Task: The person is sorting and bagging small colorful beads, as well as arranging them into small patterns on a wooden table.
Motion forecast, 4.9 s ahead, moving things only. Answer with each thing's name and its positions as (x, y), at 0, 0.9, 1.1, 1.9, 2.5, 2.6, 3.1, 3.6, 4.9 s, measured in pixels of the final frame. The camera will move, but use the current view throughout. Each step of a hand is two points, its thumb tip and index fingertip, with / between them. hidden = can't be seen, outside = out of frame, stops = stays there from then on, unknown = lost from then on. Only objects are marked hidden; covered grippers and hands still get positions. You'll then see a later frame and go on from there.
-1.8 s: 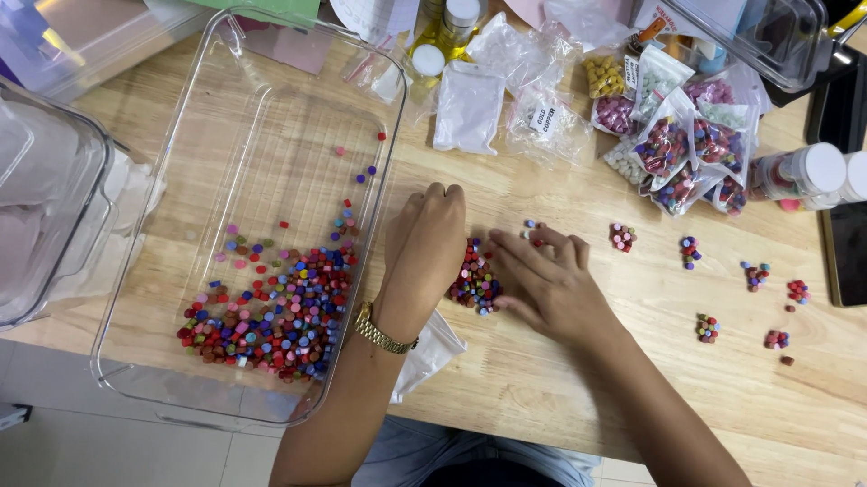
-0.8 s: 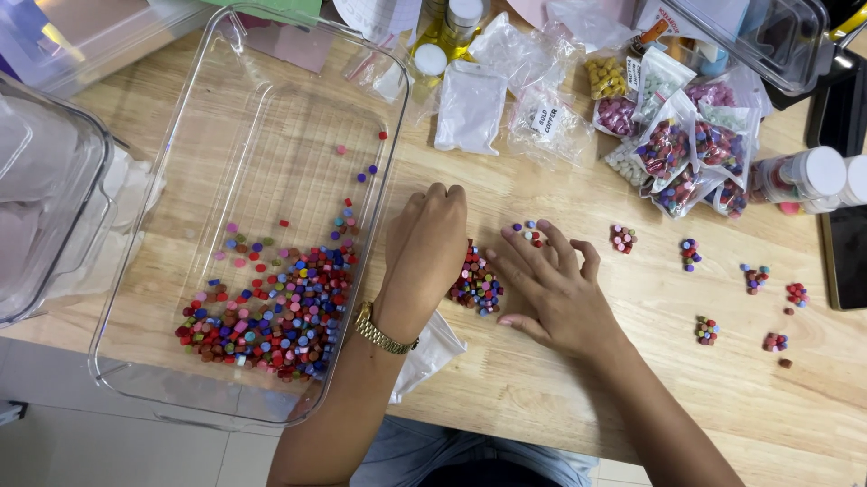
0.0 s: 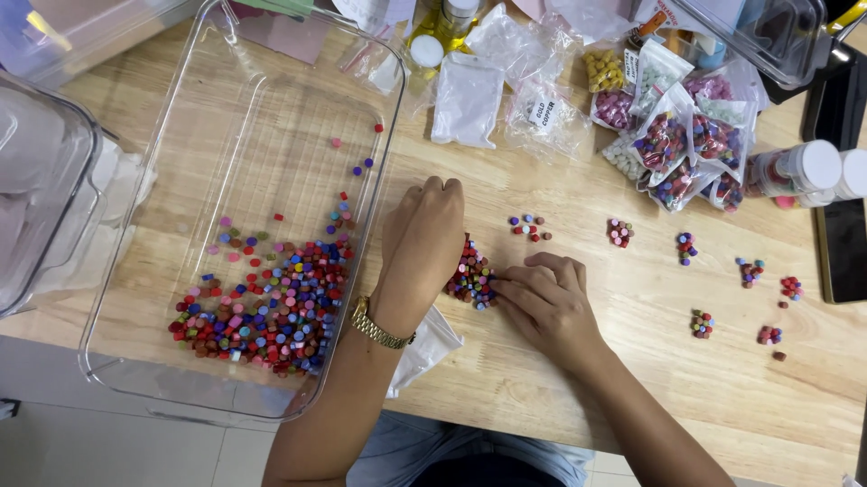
small cluster of colorful beads: (530, 227) (523, 233) (523, 217) (546, 209) stops
left hand: (443, 212)/(449, 209) (446, 214)/(451, 214) (446, 214)/(451, 214) (454, 214)/(461, 221) stops
right hand: (496, 296)/(492, 284) (517, 246)/(522, 219) (509, 215)/(510, 200) (488, 312)/(490, 305) (494, 308)/(495, 303) (508, 303)/(509, 297) (503, 308)/(502, 297) (525, 301)/(523, 290) (485, 306)/(486, 293)

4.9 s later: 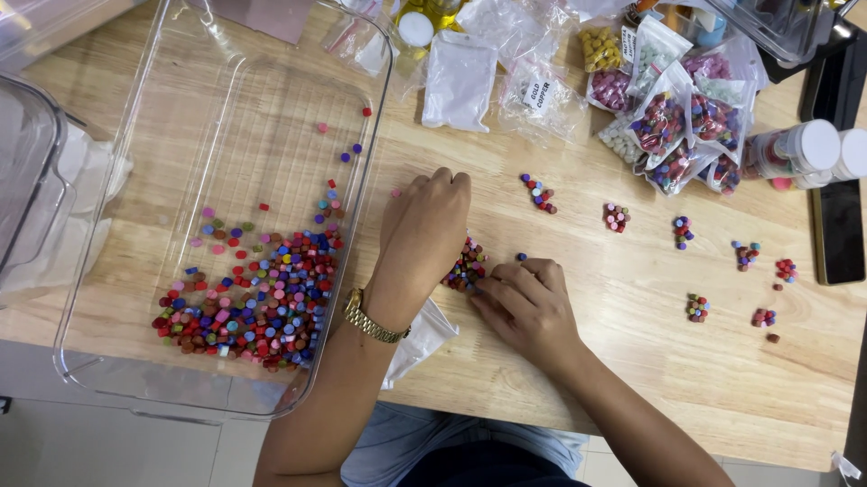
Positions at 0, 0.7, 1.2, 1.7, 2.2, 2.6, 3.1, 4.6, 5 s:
small cluster of colorful beads: (522, 257) (526, 260) (529, 263) (531, 263) (533, 263) (535, 264) (529, 255) (584, 267) (611, 279)
right hand: (477, 294)/(478, 281) (487, 288)/(493, 275) (507, 270)/(517, 249) (480, 259)/(473, 241) (481, 260)/(477, 249) (496, 253)/(494, 240) (533, 238)/(532, 227) (573, 252)/(579, 254) (604, 263)/(609, 265)

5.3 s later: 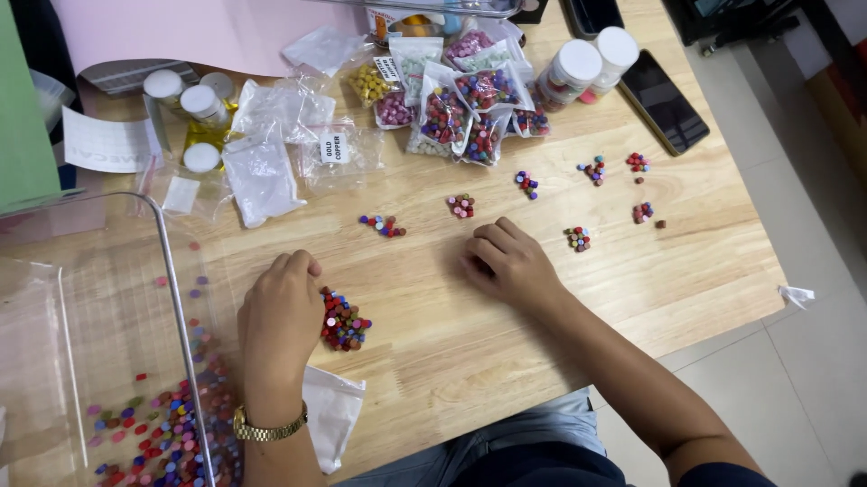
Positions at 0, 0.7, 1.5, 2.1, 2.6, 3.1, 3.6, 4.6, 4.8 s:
left hand: (304, 280)/(314, 280) (305, 270)/(309, 276) (294, 277)/(305, 273) (293, 278)/(304, 275) (287, 282)/(301, 275) (286, 280)/(297, 275) (290, 281)/(301, 275) (283, 285)/(288, 269) (286, 286)/(289, 270)
right hand: (462, 255)/(466, 251) (352, 328)/(346, 317) (357, 324)/(348, 320) (365, 323)/(351, 322) (376, 309)/(366, 300) (324, 296)/(319, 290) (367, 282)/(357, 274) (337, 309)/(332, 302) (357, 299)/(349, 291)

